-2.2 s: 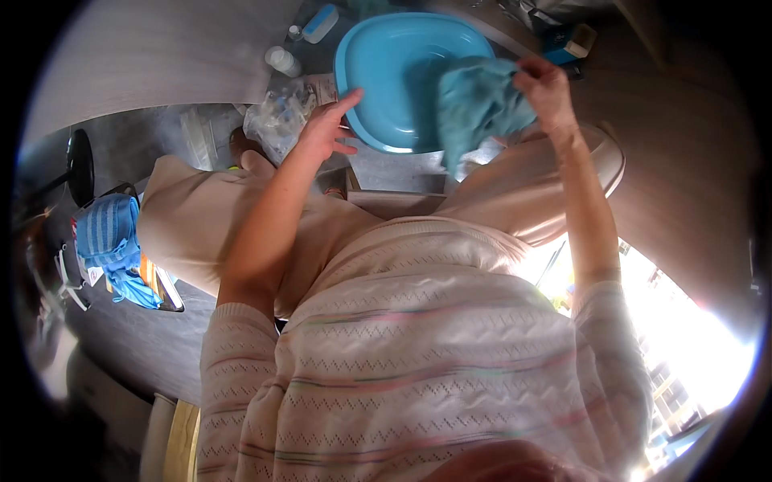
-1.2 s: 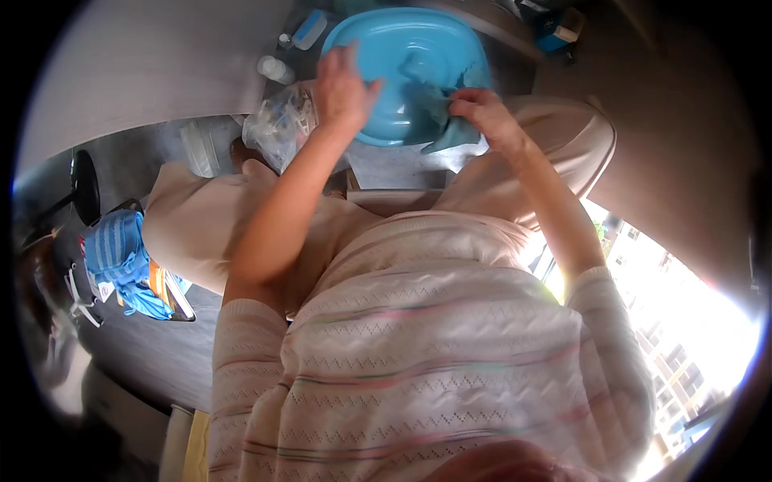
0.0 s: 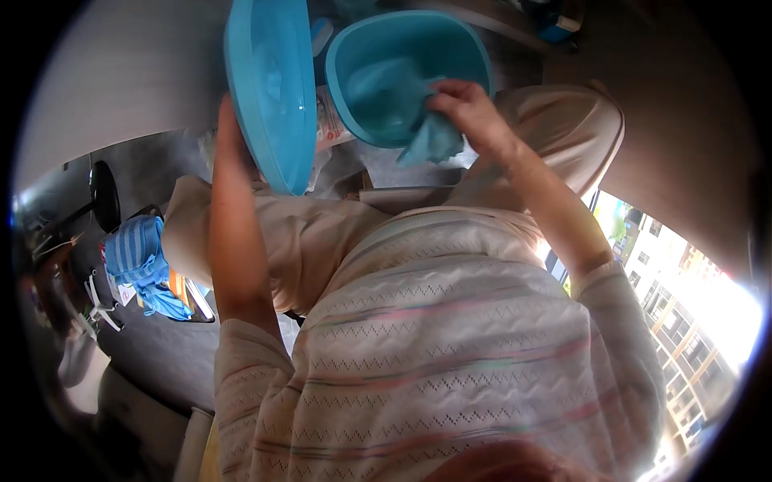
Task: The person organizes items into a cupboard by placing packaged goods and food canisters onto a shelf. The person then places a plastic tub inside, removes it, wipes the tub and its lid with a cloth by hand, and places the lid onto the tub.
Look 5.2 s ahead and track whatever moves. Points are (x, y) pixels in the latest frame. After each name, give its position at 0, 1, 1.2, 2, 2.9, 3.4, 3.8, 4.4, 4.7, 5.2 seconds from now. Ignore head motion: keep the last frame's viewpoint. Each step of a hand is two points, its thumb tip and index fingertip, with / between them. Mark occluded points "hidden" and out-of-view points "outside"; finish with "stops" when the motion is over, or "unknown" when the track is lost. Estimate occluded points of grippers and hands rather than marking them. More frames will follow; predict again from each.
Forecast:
blue plastic lid: (273, 87) (247, 110) (252, 114) (332, 121) (338, 130) (343, 126) (328, 129) (338, 130) (340, 134) (345, 143)
teal cleaning cloth: (413, 111) (284, 36) (226, 45) (367, 48) (396, 63) (400, 63) (397, 59) (382, 75) (326, 149) (433, 152)
left hand: (250, 76)/(268, 69) (209, 152)/(238, 123) (214, 125)/(249, 95) (247, 123)/(288, 93) (239, 116)/(265, 62) (244, 109)/(271, 57) (245, 103)/(273, 63) (261, 92)/(287, 58) (246, 77)/(282, 67) (262, 91)/(288, 84)
right hand: (428, 99)/(422, 95) (276, 9)/(284, 4) (196, 40)/(206, 33) (343, 9)/outside (367, 20)/outside (367, 17)/outside (377, 10)/outside (345, 33)/(345, 23) (298, 169)/(278, 153) (422, 115)/(414, 104)

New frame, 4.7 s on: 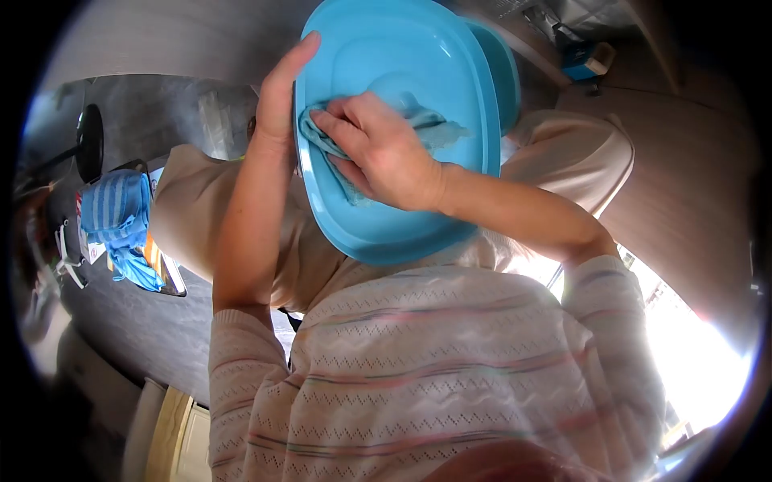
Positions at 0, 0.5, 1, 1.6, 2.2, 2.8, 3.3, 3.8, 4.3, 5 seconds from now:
blue plastic lid: (398, 125) (390, 136) (410, 130) (377, 110) (274, 59) (238, 85) (332, 92) (347, 106) (348, 170) (348, 170)
teal plastic tub: (502, 82) (502, 82) (502, 82) (502, 82) (440, 91) (465, 100) (517, 105) (501, 112) (483, 130) (487, 152)
teal cleaning cloth: (376, 137) (460, 162) (379, 105) (440, 221) (508, 83) (546, 93) (632, 133) (611, 125) (587, 122) (460, 78)
left hand: (311, 33)/(346, 36) (317, 55)/(339, 56) (317, 24)/(366, 24) (265, 47)/(287, 47) (180, 40)/(184, 33) (99, 122)/(121, 89) (270, 37)/(261, 7) (333, 58)/(326, 41) (379, 82)/(378, 41) (382, 109)/(401, 67)
right hand: (337, 151)/(323, 129) (457, 123)/(453, 110) (392, 42)/(395, 23) (440, 210)/(427, 202) (510, 79)/(510, 73) (544, 77)/(536, 66) (642, 121)/(637, 107) (616, 118)/(610, 99) (595, 102)/(588, 86) (473, 55)/(470, 58)

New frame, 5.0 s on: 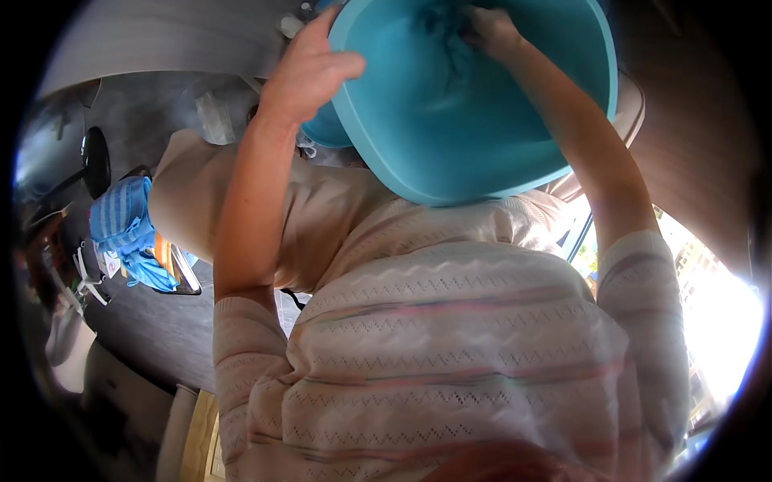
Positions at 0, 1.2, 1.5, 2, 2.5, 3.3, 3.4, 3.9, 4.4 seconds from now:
teal plastic tub: (470, 82) (465, 82) (453, 88) (447, 90) (465, 85) (469, 71) (467, 73) (465, 78) (452, 69)
teal cleaning cloth: (449, 36) (468, 22) (504, 52) (444, 165) (492, 26) (576, 61) (584, 92) (465, 23) (416, 111)
left hand: (356, 62)/(372, 20) (360, 61)/(373, 17) (366, 69)/(385, 23) (359, 74)/(378, 28) (360, 62)/(373, 35) (356, 62)/(363, 38) (351, 63)/(360, 38) (377, 45)/(374, 27) (366, 57)/(370, 34)
right hand: (457, 11)/(455, 15) (442, 46)/(428, 21) (488, 75)/(486, 60) (444, 172)/(443, 166) (506, 19)/outside (585, 40)/(594, 24) (598, 75)/(606, 58) (471, 8)/(478, 10) (416, 119)/(415, 108)

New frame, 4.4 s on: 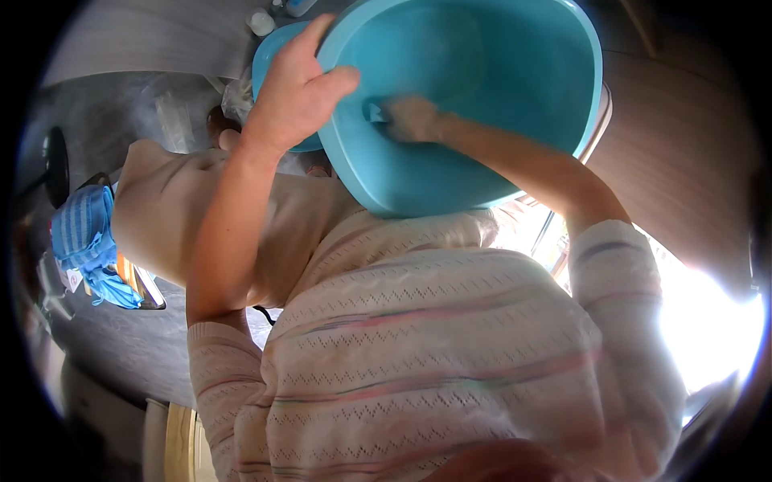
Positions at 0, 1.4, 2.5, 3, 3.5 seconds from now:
blue plastic lid: (280, 87) (280, 87) (310, 85) (318, 78) (361, 3)
teal plastic tub: (458, 99) outside (468, 27) (473, 25) (492, 32)
left hand: (354, 68)/(358, 43) (222, 5)/outside (259, 78)/(251, 74) (271, 73)/(266, 67) outside
right hand: (386, 127)/(384, 115) outside/(509, 5) (552, 16)/(549, 11) (552, 15)/(551, 15) (549, 9)/(537, 18)

